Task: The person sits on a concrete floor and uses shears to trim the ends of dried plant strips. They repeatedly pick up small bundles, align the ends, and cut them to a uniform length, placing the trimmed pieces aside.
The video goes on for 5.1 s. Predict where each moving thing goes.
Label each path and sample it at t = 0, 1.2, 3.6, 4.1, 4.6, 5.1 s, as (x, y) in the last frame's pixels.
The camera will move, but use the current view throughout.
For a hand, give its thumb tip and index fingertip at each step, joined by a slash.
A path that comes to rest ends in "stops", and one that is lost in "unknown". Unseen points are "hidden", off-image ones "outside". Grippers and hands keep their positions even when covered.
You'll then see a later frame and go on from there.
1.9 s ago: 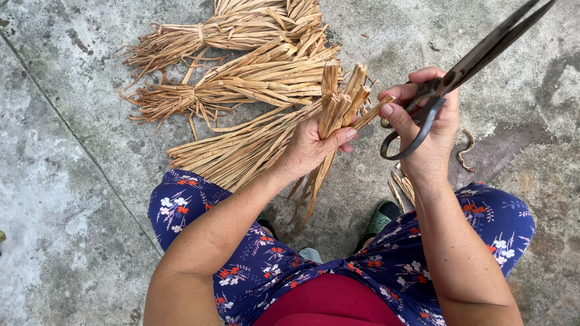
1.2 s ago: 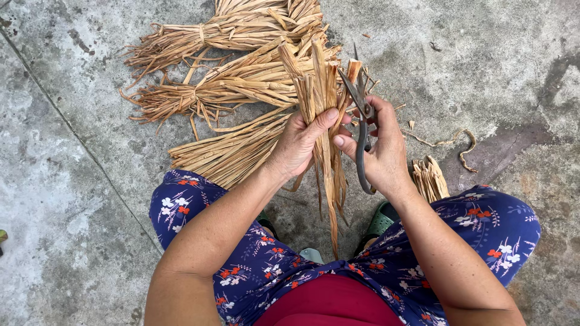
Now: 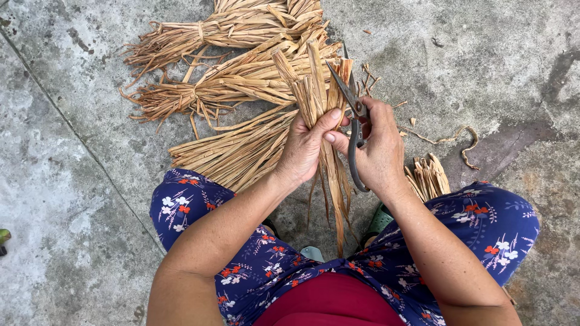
large metal shears: (358, 110) (362, 112) (574, 155) (429, 89) (399, 128) (349, 110)
small bunch of dried plant strips: (326, 140) (332, 142) (256, 124) (346, 142) (334, 156) (324, 123)
left hand: (335, 113)/(340, 110) (342, 118)/(347, 120) (273, 79)/(274, 80) (370, 143)/(377, 136) (359, 154)/(360, 145) (339, 108)/(346, 102)
right hand: (323, 140)/(361, 102) (339, 129)/(348, 122) (556, 83)/outside (389, 113)/(402, 89) (393, 145)/(391, 113) (322, 146)/(341, 106)

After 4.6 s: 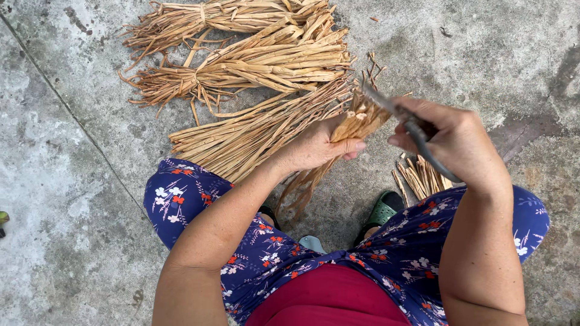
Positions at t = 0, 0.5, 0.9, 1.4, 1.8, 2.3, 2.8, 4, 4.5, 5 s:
large metal shears: (405, 118) (354, 98) (346, 80) outside (449, 177) (427, 179) (487, 80) (435, 77) (442, 68) (433, 65)
small bunch of dried plant strips: (337, 145) (328, 110) (326, 84) outside (455, 236) (452, 237) (467, 252) hidden hidden hidden
small bunch of dried plant strips: hidden hidden hidden hidden hidden hidden hidden hidden (256, 119) (270, 88)
left hand: (362, 143)/(364, 134) (344, 96)/(350, 91) (330, 111)/(331, 77) (294, 81)/(293, 59) (279, 96)/(282, 89) (259, 100)/(262, 94) (252, 87)/(252, 81) (274, 143)/(268, 132) (274, 117)/(261, 111) (292, 89)/(294, 84)
right hand: (397, 134)/(397, 102) (325, 135)/(346, 94) (325, 102)/(349, 71) outside (442, 185)/(459, 176) (419, 185)/(434, 174) (475, 117)/(500, 84) (424, 107)/(444, 81) (428, 101)/(447, 73) (420, 98)/(438, 70)

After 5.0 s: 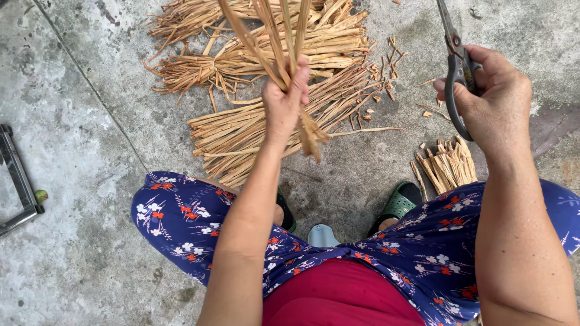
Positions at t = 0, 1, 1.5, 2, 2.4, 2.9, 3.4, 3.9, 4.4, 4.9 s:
large metal shears: (456, 45) (411, 76) (405, 78) (408, 76) (412, 78) (405, 82) (468, 65) (454, 65) (466, 66) (523, 50)
small bunch of dried plant strips: (283, 72) (304, 41) (330, 47) (340, 60) (343, 65) (346, 75) (320, 70) (316, 79) (309, 74) (305, 90)
left hand: (305, 73)/(308, 69) (307, 41)/(314, 32) (324, 53)/(328, 59) (335, 73)/(336, 66) (336, 77)/(344, 52) (345, 92)/(350, 54) (328, 73)/(329, 74) (323, 82)/(321, 76) (317, 79)/(313, 78) (324, 101)/(318, 81)
right hand: (439, 82)/(461, 51) (394, 108)/(411, 67) (391, 116)/(405, 75) (393, 110)/(408, 74) (395, 110)/(405, 89) (387, 119)/(405, 84) (428, 91)/(448, 67) (421, 91)/(440, 69) (436, 82)/(448, 68) (488, 66)/(493, 63)

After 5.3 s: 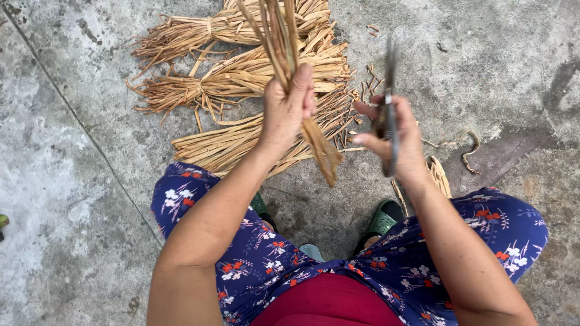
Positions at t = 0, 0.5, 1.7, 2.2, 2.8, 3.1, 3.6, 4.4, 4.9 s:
large metal shears: (388, 101) (418, 92) (425, 104) (421, 112) (437, 95) (448, 112) (421, 97) (420, 99) (360, 124)
small bunch of dried plant strips: (288, 77) (419, 76) (297, 101) (316, 131) (323, 141) (322, 135) (329, 149) (325, 145) (316, 126)
left hand: (304, 73)/(311, 94) (337, 83)/(338, 87) (316, 94)/(329, 94) (336, 131)/(338, 134) (341, 142)/(348, 140) (342, 131)/(353, 115) (351, 153)/(357, 147) (345, 141)/(349, 136) (327, 110)/(335, 105)
right hand: (354, 136)/(375, 103) (380, 91)/(398, 79) (411, 138)/(408, 114) (404, 133)/(412, 102) (399, 117)/(428, 88) (400, 129)/(428, 108) (380, 118)/(410, 96) (381, 119)/(402, 98) (337, 147)/(365, 116)

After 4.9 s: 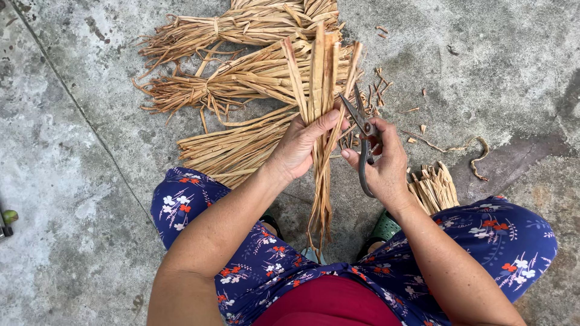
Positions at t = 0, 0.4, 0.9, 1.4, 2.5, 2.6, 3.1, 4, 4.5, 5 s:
large metal shears: (366, 129) (370, 127) (376, 125) (374, 126) (371, 126) (388, 129) (416, 112) (443, 102) (401, 124) (398, 127)
small bunch of dried plant strips: (322, 131) (320, 132) (317, 133) (310, 129) (311, 133) (314, 135) (337, 151) (327, 149) (307, 144) (304, 141)
left hand: (333, 115)/(341, 110) (331, 116)/(341, 111) (330, 114)/(343, 113) (325, 110)/(335, 109) (330, 114)/(340, 113) (332, 117)/(344, 111) (354, 132)/(368, 129) (349, 136)/(351, 124) (337, 135)/(335, 125) (338, 130)/(336, 122)
right hand: (342, 152)/(372, 121) (346, 147)/(377, 118) (354, 145)/(386, 114) (355, 145)/(383, 116) (359, 144)/(378, 121) (365, 142)/(383, 120) (377, 127)/(401, 106) (402, 116)/(422, 99) (372, 150)/(400, 115) (375, 151)/(386, 124)

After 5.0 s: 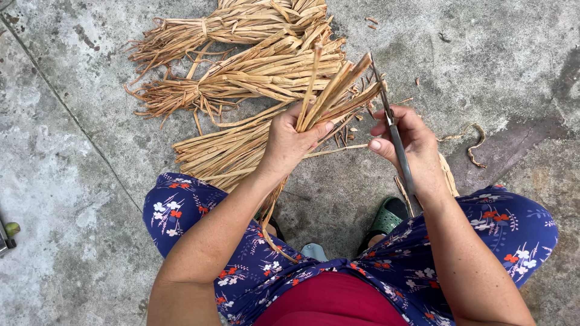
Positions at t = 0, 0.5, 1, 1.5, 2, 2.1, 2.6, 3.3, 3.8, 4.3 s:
large metal shears: (390, 118) (431, 96) (446, 87) (414, 120) (426, 91) (403, 100) (435, 135) (460, 162) hidden hidden
small bunch of dried plant strips: (297, 138) (308, 130) (328, 140) (323, 146) (333, 123) (329, 140) (447, 104) (448, 213) hidden hidden
left hand: (331, 125)/(328, 116) (327, 119)/(319, 116) (354, 147)/(343, 112) (349, 151)/(345, 136) (359, 128)/(350, 106) (356, 142)/(351, 116) (304, 113)/(308, 109) (271, 148)/(269, 122) (263, 152)/(258, 139) (283, 156)/(280, 149)
right hand: (368, 144)/(378, 116) (396, 118)/(409, 95) (398, 112)/(418, 87) (392, 131)/(402, 98) (381, 121)/(402, 83) (360, 134)/(384, 92) unknown

